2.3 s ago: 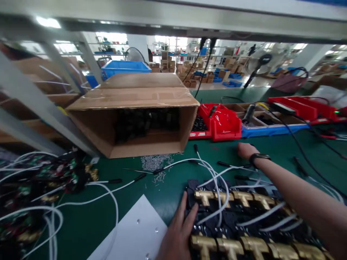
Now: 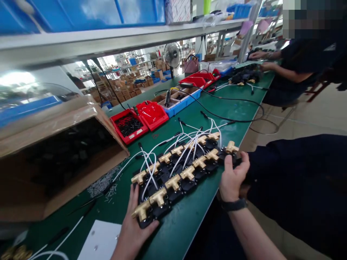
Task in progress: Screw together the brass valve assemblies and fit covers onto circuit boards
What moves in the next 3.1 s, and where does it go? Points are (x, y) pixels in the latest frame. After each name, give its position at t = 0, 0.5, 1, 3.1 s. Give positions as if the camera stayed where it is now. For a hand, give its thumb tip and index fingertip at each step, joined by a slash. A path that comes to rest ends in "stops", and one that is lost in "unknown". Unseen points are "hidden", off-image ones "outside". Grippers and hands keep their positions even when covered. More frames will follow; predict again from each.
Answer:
batch of black valve assemblies with brass fittings: (182, 173) (178, 169) (183, 152) (199, 115)
left hand: (154, 213)/(135, 185) (158, 210)/(136, 184) (172, 185)/(148, 165) (192, 128)/(172, 121)
right hand: (225, 155)/(238, 149) (210, 153)/(219, 145) (215, 135)/(217, 131) (225, 105)/(231, 106)

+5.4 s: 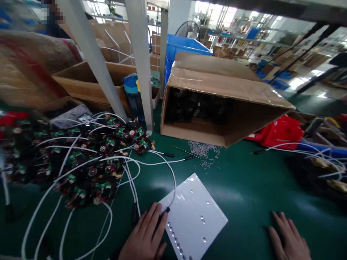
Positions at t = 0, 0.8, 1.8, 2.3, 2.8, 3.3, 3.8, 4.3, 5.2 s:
black valve unit with green circuit board and white cable: (100, 191) (100, 191) (100, 191) (100, 191) (99, 192) (102, 190) (85, 208) outside (212, 222)
black tweezers: (190, 153) (190, 153) (190, 153) (190, 153) (190, 153) (179, 146) (208, 141) (217, 166) (235, 219)
white sheet with small metal discs: (192, 215) (192, 215) (192, 215) (192, 215) (192, 215) (192, 215) (192, 215) (195, 223) (264, 248)
left hand: (160, 237)/(167, 216) (162, 243)/(171, 220) (164, 254)/(175, 220) (137, 248)/(130, 230) (105, 199)/(77, 202) (111, 197)/(92, 198) unknown
right hand: (273, 234)/(275, 216) (245, 167)/(241, 160) (216, 157)/(215, 148) (175, 165)/(169, 165) (185, 156)/(182, 159) (184, 152)/(186, 151) (217, 158)/(211, 149) (228, 244)/(212, 228) (245, 238)/(219, 217)

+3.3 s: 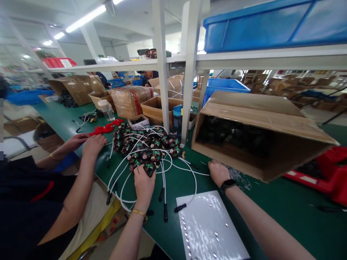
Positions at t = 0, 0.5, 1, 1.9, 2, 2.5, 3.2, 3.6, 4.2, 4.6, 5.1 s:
black valve unit with green circuit board and white cable: (147, 168) (144, 166) (137, 163) (226, 238) (226, 236) (203, 217) (230, 257) (227, 257) (222, 244) (218, 229) (221, 231)
black tweezers: (207, 164) (233, 160) (240, 186) (260, 258) (260, 258) outside outside outside outside outside (269, 258)
white sheet with small metal discs: (210, 227) (210, 227) (207, 225) outside outside outside outside stops
right hand: (209, 167)/(212, 167) (234, 169)/(230, 161) (237, 257)/(223, 235) (252, 247)/(234, 232) (248, 245)/(232, 230) outside (266, 242)/(261, 243) (259, 240)/(254, 244) (258, 243)/(258, 247) (272, 248)/(268, 249) (257, 244)/(255, 245)

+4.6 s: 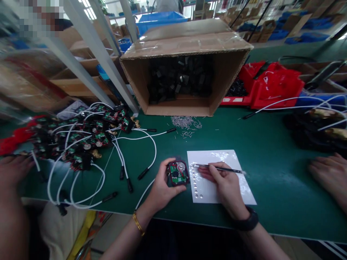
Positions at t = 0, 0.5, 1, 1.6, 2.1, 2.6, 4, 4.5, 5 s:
black valve unit with green circuit board and white cable: (177, 173) (179, 173) (178, 173) (177, 172) (177, 171) (177, 170) hidden (177, 168) (194, 179)
black tweezers: (222, 169) (209, 173) (208, 175) (208, 174) (207, 173) (208, 170) (218, 97) (219, 124) (220, 161)
black plastic cover: hidden hidden hidden hidden hidden hidden (202, 103) (234, 156) (216, 175)
right hand: (210, 166)/(210, 166) (195, 172)/(197, 172) (194, 173)/(197, 172) (192, 173)/(195, 171) (193, 172)/(195, 172) (192, 169)/(194, 169) (205, 101)/(207, 109) (238, 166)/(232, 145) (221, 163)/(206, 162)

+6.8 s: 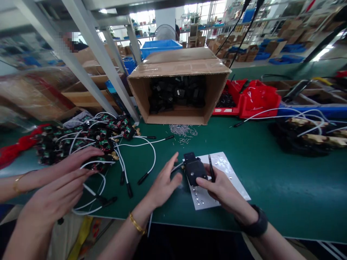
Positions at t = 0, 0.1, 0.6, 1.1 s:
black valve unit with green circuit board and white cable: (192, 170) (191, 176) (189, 181) (186, 184)
black tweezers: (211, 168) (207, 173) (203, 181) (201, 184)
black plastic cover: (196, 172) (194, 177) (192, 180) (188, 184)
left hand: (182, 175)/(179, 156) (187, 170)/(188, 157) (187, 173)/(188, 168) (182, 177)/(184, 173)
right hand: (198, 179)/(197, 169) (192, 181)/(191, 173) (185, 188)/(190, 178) (183, 192)/(188, 178)

